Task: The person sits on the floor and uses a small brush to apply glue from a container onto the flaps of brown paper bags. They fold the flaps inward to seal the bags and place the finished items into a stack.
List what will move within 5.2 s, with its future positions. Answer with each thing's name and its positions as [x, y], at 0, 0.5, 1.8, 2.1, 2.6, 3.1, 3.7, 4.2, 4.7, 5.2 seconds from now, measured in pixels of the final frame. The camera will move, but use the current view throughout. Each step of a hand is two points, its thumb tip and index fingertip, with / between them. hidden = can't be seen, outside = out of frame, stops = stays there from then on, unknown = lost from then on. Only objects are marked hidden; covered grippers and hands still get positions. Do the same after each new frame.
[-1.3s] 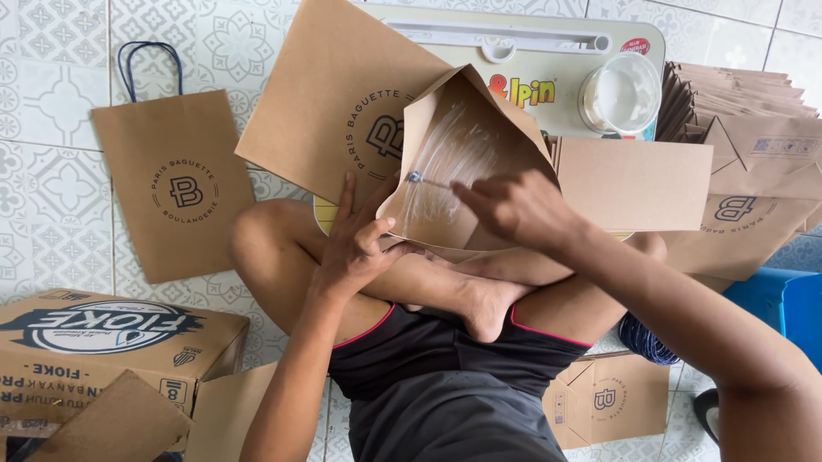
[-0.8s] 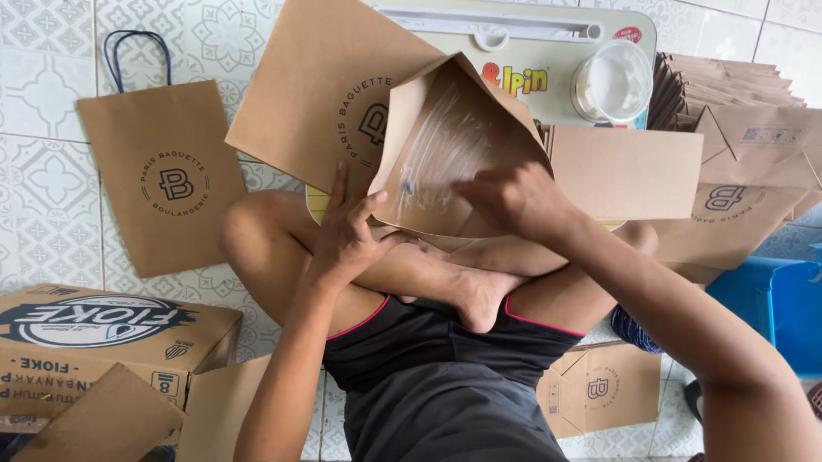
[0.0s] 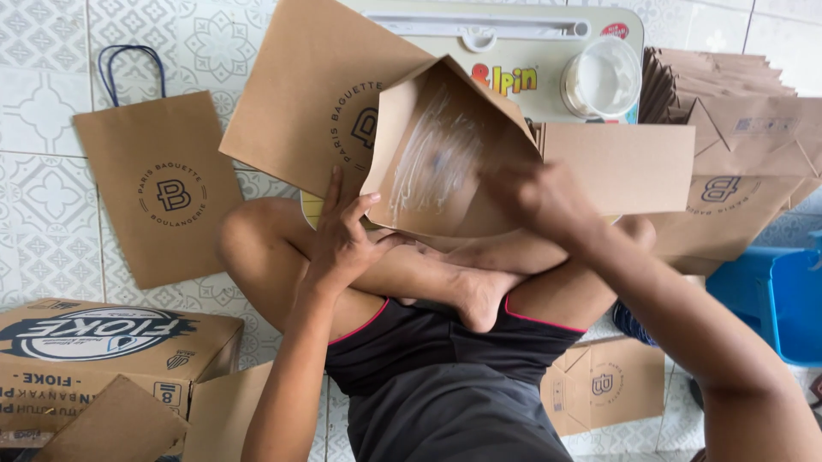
small glue brush: [462, 168] [484, 190] [492, 124] [475, 125] [444, 163] [428, 165] [419, 201] [450, 140] [461, 197] [507, 148]
right hand: [502, 195]/[503, 196] [521, 210]/[519, 214] [517, 144]/[518, 151] [501, 141]/[491, 138] [477, 176]/[472, 179] [461, 168]/[448, 166] [447, 213]/[446, 212] [480, 156]/[482, 165] [489, 208]/[510, 215] [538, 167]/[530, 170]

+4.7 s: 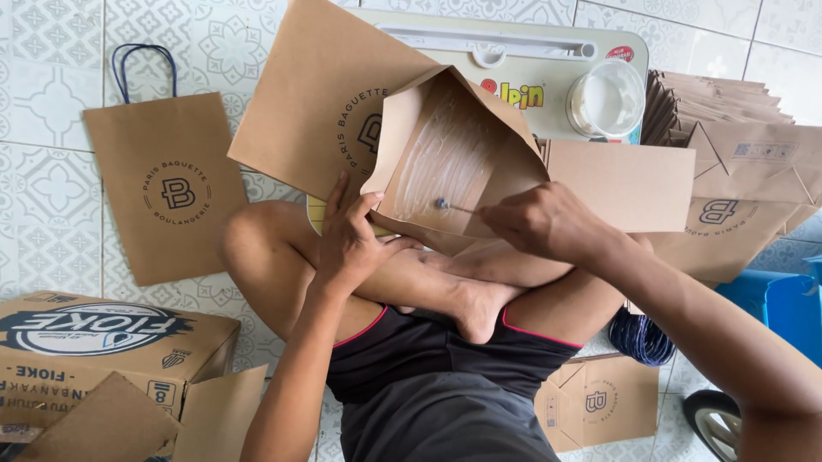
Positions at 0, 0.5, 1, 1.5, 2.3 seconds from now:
small glue brush: [464, 209] [510, 164] [474, 174] [482, 118] [435, 216]
right hand: [490, 222]/[511, 229] [540, 183]/[531, 186] [508, 195]/[497, 195] [512, 130]/[503, 134] [462, 223]/[469, 226]

